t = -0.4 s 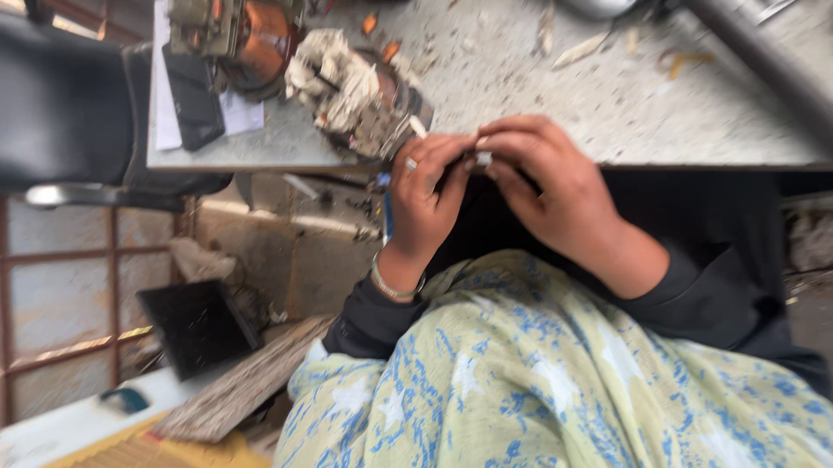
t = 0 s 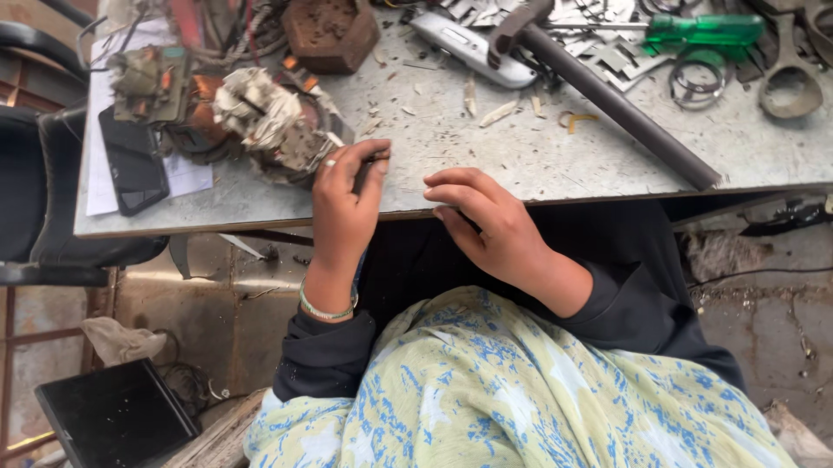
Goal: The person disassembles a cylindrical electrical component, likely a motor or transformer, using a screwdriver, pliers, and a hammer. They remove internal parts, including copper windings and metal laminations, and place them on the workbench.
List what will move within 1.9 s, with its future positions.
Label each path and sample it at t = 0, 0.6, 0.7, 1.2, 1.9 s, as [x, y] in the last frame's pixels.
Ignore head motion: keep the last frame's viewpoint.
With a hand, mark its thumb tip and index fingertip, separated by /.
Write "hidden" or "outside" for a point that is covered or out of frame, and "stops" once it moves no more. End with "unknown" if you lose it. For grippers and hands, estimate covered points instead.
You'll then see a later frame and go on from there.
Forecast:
small brownish metal part: [380, 155] [387, 146] [374, 134] [374, 134] hidden
left hand: [382, 161]/[382, 145] [401, 181]/[389, 166] [400, 187]/[393, 168] [391, 188]/[385, 184] [388, 161]/[370, 147]
right hand: [438, 213]/[430, 193] [439, 211]/[429, 199] [450, 212]/[441, 199] [641, 220]/[655, 212] outside

